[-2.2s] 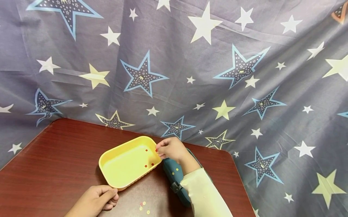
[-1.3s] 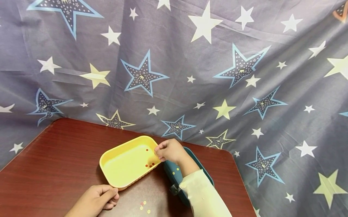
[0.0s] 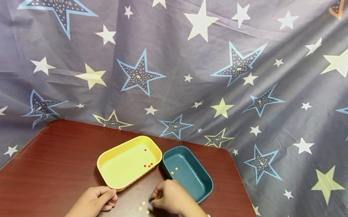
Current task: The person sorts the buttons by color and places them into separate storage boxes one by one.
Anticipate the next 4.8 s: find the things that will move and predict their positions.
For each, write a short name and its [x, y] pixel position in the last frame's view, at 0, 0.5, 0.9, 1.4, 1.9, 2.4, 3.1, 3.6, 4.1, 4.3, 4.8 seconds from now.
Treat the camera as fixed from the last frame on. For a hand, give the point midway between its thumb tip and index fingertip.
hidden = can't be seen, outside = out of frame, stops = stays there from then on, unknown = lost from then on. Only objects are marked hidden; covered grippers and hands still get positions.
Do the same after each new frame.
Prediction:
small yellow button: [147, 212] [147, 212] [147, 212] hidden hidden hidden hidden [146, 213] [148, 208] [150, 205] [162, 191]
right hand: [149, 202] [146, 212] [145, 212] [145, 211] [146, 212] [146, 212] [146, 213] [145, 212] [147, 207] [148, 204] [159, 190]

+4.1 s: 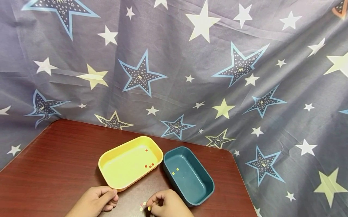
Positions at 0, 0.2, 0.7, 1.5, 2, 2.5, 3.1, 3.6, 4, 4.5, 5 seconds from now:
small yellow button: [149, 209] [151, 205] [162, 192] [178, 167] [181, 163] [172, 168] stops
right hand: [148, 207] [149, 204] [160, 191] [175, 166] [177, 161] [178, 162] [175, 163] [163, 177] [152, 195] [140, 205] [139, 204]

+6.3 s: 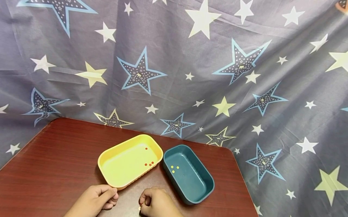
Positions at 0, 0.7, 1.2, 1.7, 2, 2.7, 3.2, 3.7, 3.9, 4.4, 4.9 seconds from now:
small red button: hidden [143, 202] [145, 199] [146, 197] [150, 192] [158, 172] [158, 155] [153, 148] [154, 148] [150, 160] [150, 160]
right hand: [139, 206] [143, 202] [143, 200] [143, 196] [146, 191] [155, 171] [155, 155] [150, 147] [150, 147] [154, 151] [153, 168]

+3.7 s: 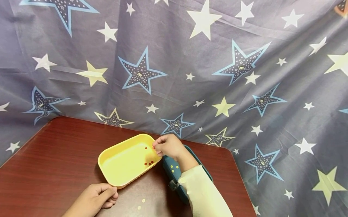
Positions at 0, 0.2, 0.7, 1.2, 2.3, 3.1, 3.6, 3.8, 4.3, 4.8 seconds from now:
small red button: [153, 147] [154, 147] [150, 160] stops
small yellow button: [143, 201] [143, 201] [143, 201] [143, 201] [143, 201] hidden hidden hidden [148, 194] [155, 185]
right hand: [150, 147] [150, 147] [154, 150] [153, 168] [142, 199] [142, 202] [142, 201] [141, 201] [146, 195] [153, 185]

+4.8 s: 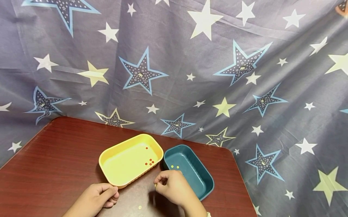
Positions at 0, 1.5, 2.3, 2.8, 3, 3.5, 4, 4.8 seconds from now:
small yellow button: [156, 185] [176, 164] [172, 170] stops
right hand: [154, 185] [173, 164] [174, 165] [174, 163] [172, 164] [161, 177] [146, 196] [137, 206]

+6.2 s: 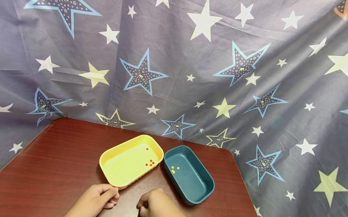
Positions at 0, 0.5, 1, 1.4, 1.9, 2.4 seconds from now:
small yellow button: hidden [152, 190] [168, 172] [176, 162] [178, 162] [175, 169]
right hand: [138, 209] [150, 189] [166, 171] [173, 162] [175, 161] unknown

